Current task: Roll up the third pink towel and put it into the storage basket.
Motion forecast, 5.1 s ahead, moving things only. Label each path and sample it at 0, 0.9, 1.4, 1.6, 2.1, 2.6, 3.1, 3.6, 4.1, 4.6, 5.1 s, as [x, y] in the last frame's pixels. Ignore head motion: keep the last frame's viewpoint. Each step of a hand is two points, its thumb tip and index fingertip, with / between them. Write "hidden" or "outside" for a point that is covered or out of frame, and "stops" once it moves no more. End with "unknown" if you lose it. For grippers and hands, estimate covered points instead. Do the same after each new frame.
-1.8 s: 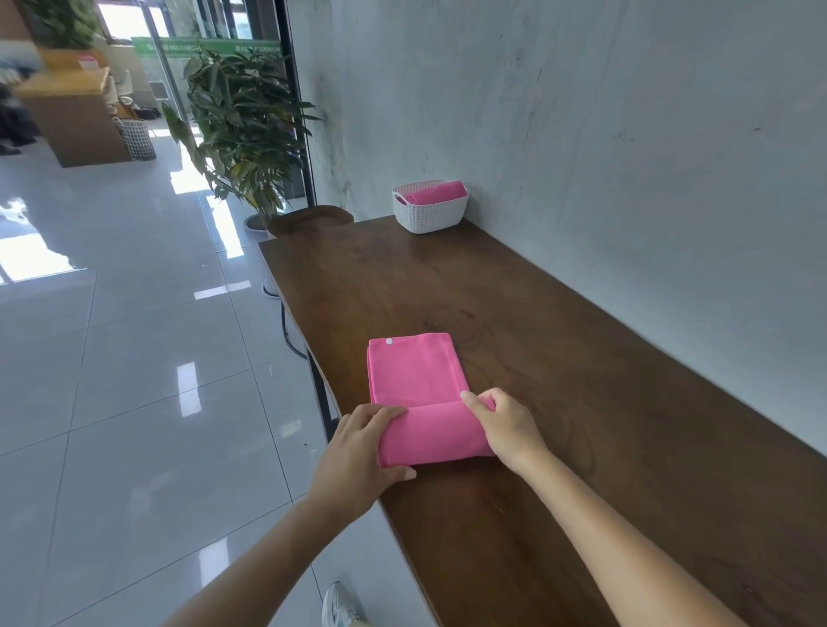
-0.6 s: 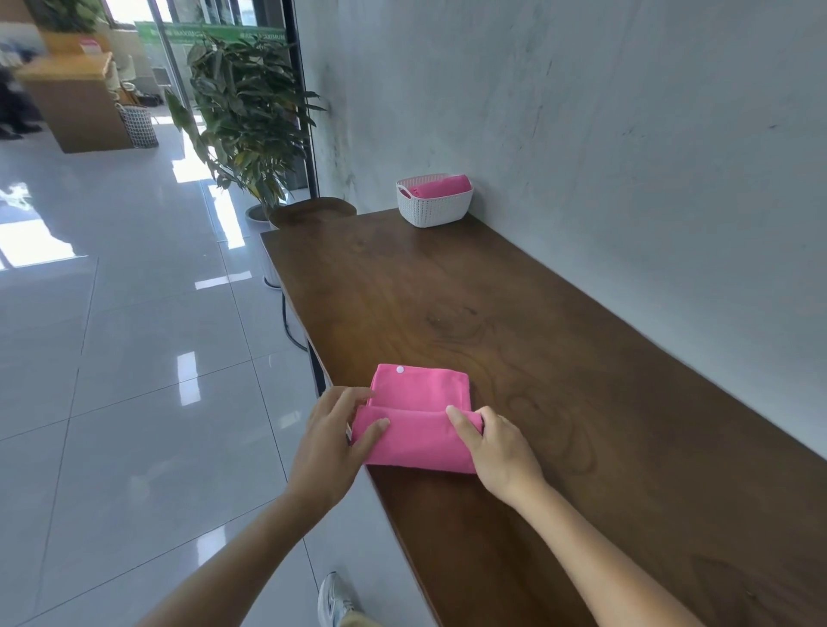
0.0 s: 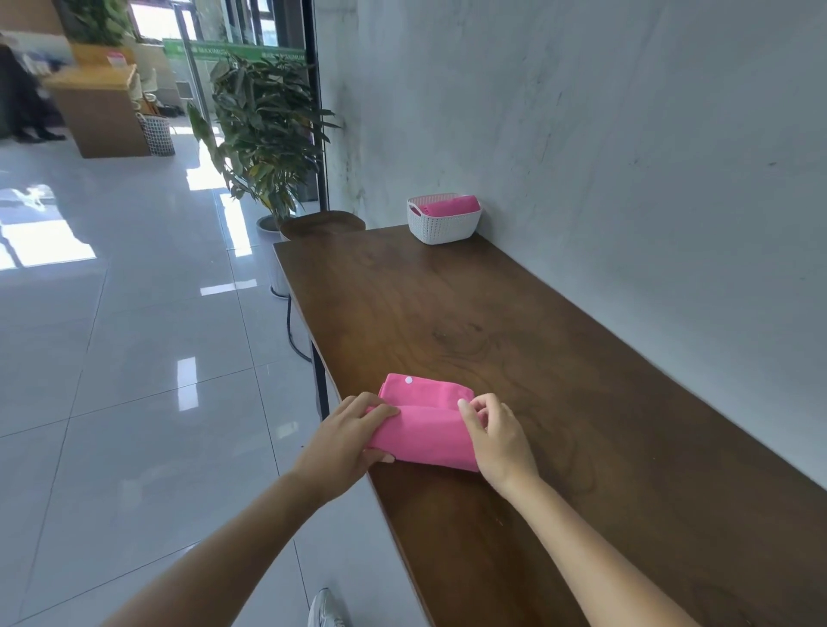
pink towel: [425, 428] [430, 449] [443, 430] [445, 421] [429, 403] [379, 429] [339, 408] [308, 381] [278, 313] [247, 266] [204, 237]
left hand: [397, 453]/[397, 409] [408, 418]/[396, 419] [436, 453]/[441, 414] [442, 453]/[436, 394] [453, 433]/[413, 366] [413, 400]/[377, 370] [362, 371]/[322, 344] [322, 339]/[293, 325] [300, 282]/[280, 271] [262, 276]/[263, 244] [212, 250]/[225, 215]
right hand: [464, 400]/[471, 410] [471, 415]/[473, 443] [471, 387]/[473, 416] [481, 385]/[472, 412] [485, 366]/[459, 391] [435, 352]/[401, 377] [379, 407]/[373, 423] [377, 341]/[359, 336] [298, 280]/[314, 272] [227, 255]/[264, 233] [188, 211]/[227, 209]

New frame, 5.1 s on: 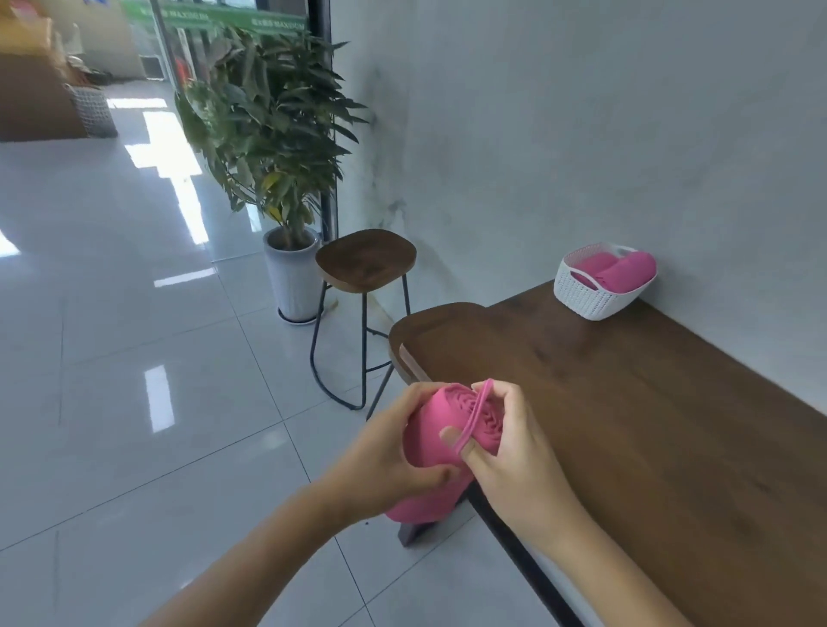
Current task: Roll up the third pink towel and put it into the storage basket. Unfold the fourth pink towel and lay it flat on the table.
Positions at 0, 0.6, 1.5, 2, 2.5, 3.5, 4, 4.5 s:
pink towel: [435, 446] [453, 448] [556, 380] [560, 330] [595, 239] [605, 248] [600, 252] [600, 252]
left hand: [456, 470]/[459, 394] [448, 462]/[466, 412] [587, 377]/[592, 342] [585, 322]/[575, 293] [600, 230]/[585, 212] [598, 261]/[602, 252] [583, 380]/[591, 377] [671, 525]/[679, 519]
right hand: [442, 431]/[471, 389] [465, 407]/[508, 334] [615, 360]/[633, 299] [650, 372]/[657, 362] [630, 411]/[659, 397] [634, 411]/[659, 408] [626, 459]/[645, 455] outside

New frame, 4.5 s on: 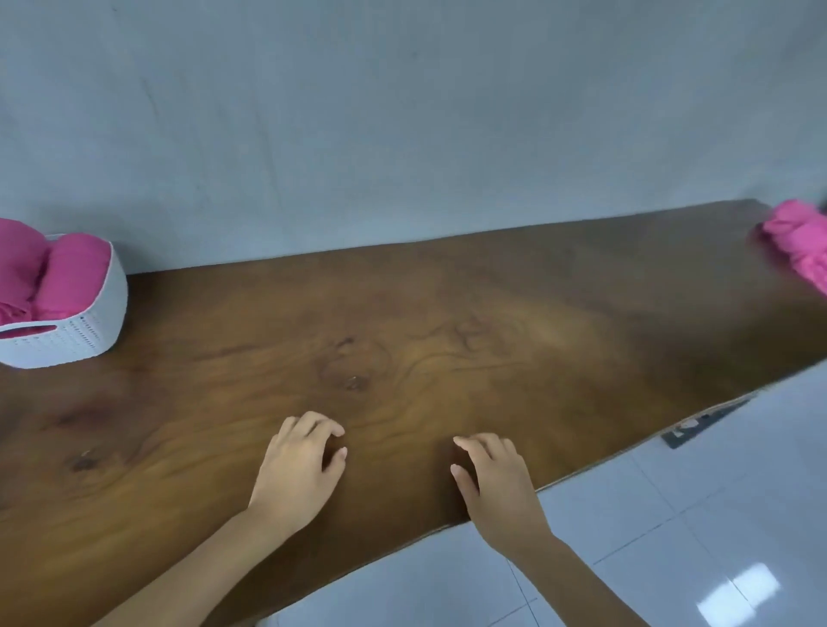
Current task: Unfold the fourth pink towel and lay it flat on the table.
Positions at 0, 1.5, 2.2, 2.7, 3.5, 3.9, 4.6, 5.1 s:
pink towel: [801, 240] [801, 240] [801, 240] [801, 240] outside outside outside outside
left hand: [341, 448]/[341, 434] [662, 357]/[662, 345] [711, 325]/[694, 307] [718, 323]/[695, 306] [717, 323]/[695, 306] [714, 320]/[696, 304] [707, 323]/[696, 308] [751, 295]/[742, 298]
right hand: [459, 462]/[457, 439] [798, 431]/[797, 422] outside outside [826, 322]/[816, 334] [761, 334]/[741, 333] [811, 338]/[808, 325] outside

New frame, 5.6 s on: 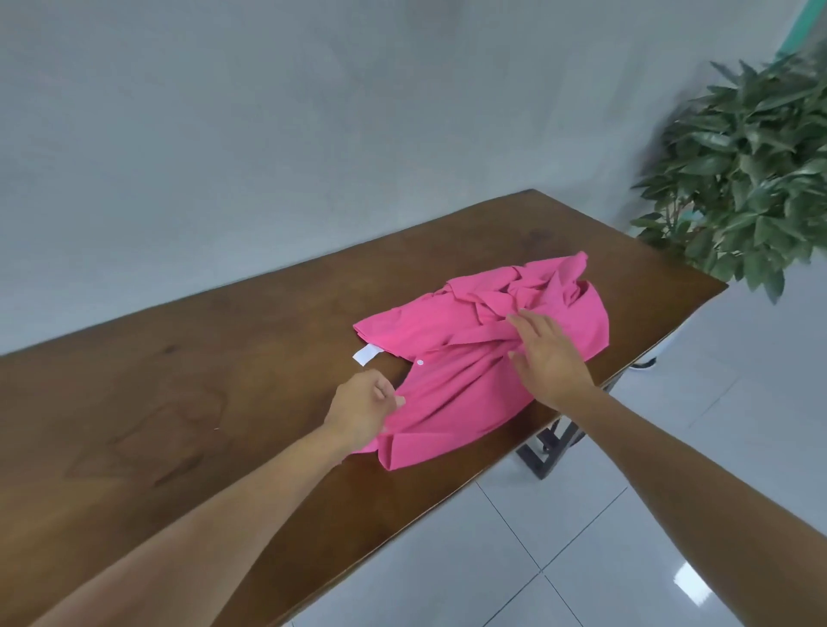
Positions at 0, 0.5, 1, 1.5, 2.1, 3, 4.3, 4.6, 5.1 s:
pink towel: [478, 349] [437, 392] [359, 436] [224, 487] [60, 586] outside hidden hidden hidden
left hand: [399, 399]/[387, 404] [346, 431]/[318, 440] [218, 456]/[200, 477] [15, 500]/outside outside outside unknown
right hand: [514, 351]/[513, 318] [470, 359]/[481, 361] [452, 352]/[447, 358] [409, 398]/[400, 388] [325, 435]/[322, 425] outside outside outside outside

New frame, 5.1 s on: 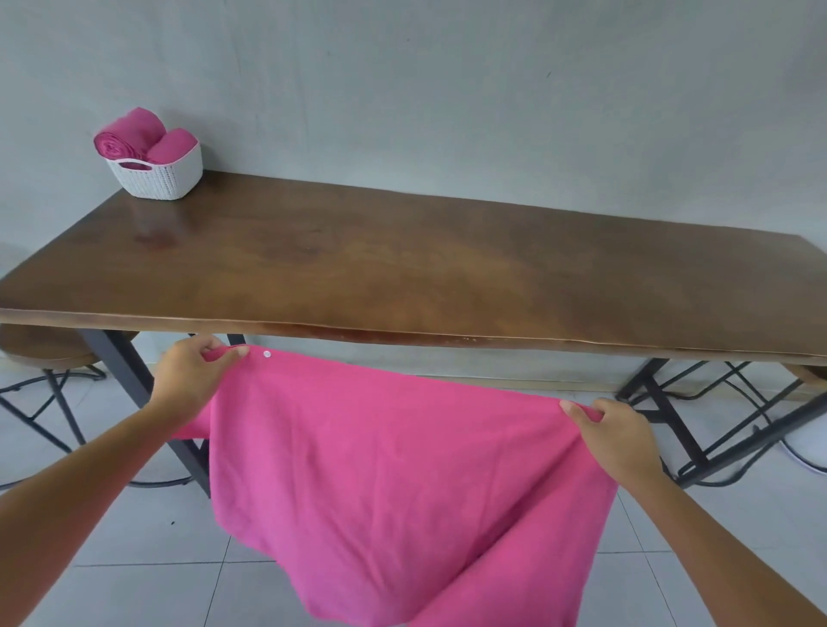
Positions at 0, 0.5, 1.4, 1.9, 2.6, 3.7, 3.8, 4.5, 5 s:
pink towel: [407, 485] [432, 415] [418, 345] [401, 332] [406, 290] [411, 268] [414, 271] [399, 275] [399, 275]
left hand: [243, 348]/[228, 369] [291, 312]/[273, 328] [308, 275]/[300, 283] [315, 234]/[307, 239] [336, 197]/[328, 201] [340, 183]/[331, 188] [341, 184]/[333, 185] [326, 232]/[322, 224] [309, 260]/[288, 259]
right hand: [568, 400]/[606, 430] [565, 324]/[596, 355] [527, 280]/[549, 292] [506, 246]/[522, 256] [500, 217]/[514, 225] [494, 198]/[505, 205] [494, 200]/[505, 202] [444, 213]/[448, 207] [373, 238]/[368, 243]

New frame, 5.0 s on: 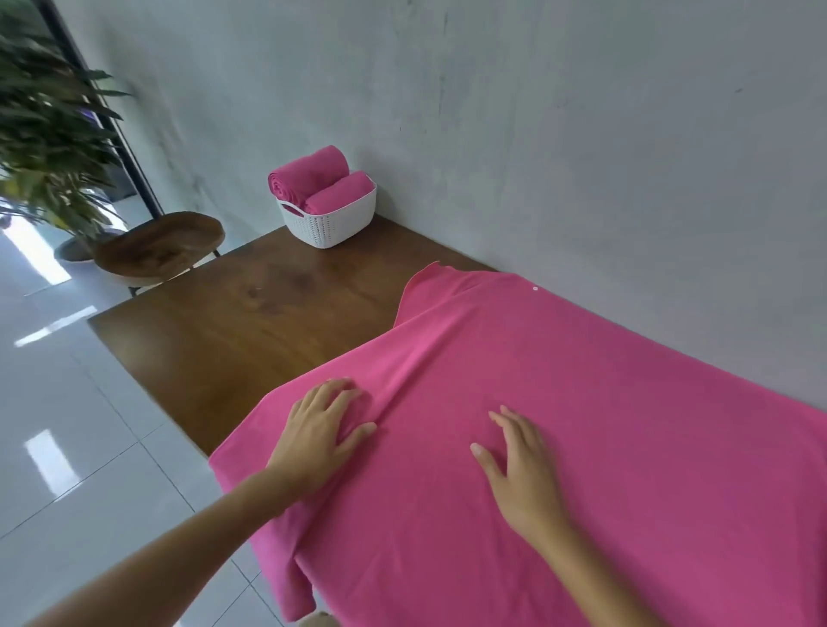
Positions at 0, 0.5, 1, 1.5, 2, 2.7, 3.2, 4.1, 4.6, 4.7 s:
pink towel: [530, 465] [529, 465] [505, 461] [433, 439] [433, 439] [433, 439] [433, 439] [443, 437] stops
left hand: [371, 423]/[360, 393] [418, 345]/[409, 317] [388, 295]/[382, 285] [356, 357]/[354, 322] [313, 409]/[331, 363] [350, 373]/[370, 349] [421, 281]/[422, 258] [431, 251]/[427, 247] [426, 302]/[428, 293] [437, 300]/[437, 282]
right hand: [479, 441]/[490, 415] [453, 444]/[465, 417] [452, 443]/[466, 412] [449, 445]/[469, 419] [424, 454]/[451, 430] [422, 452]/[455, 432] [428, 456]/[463, 438] stops

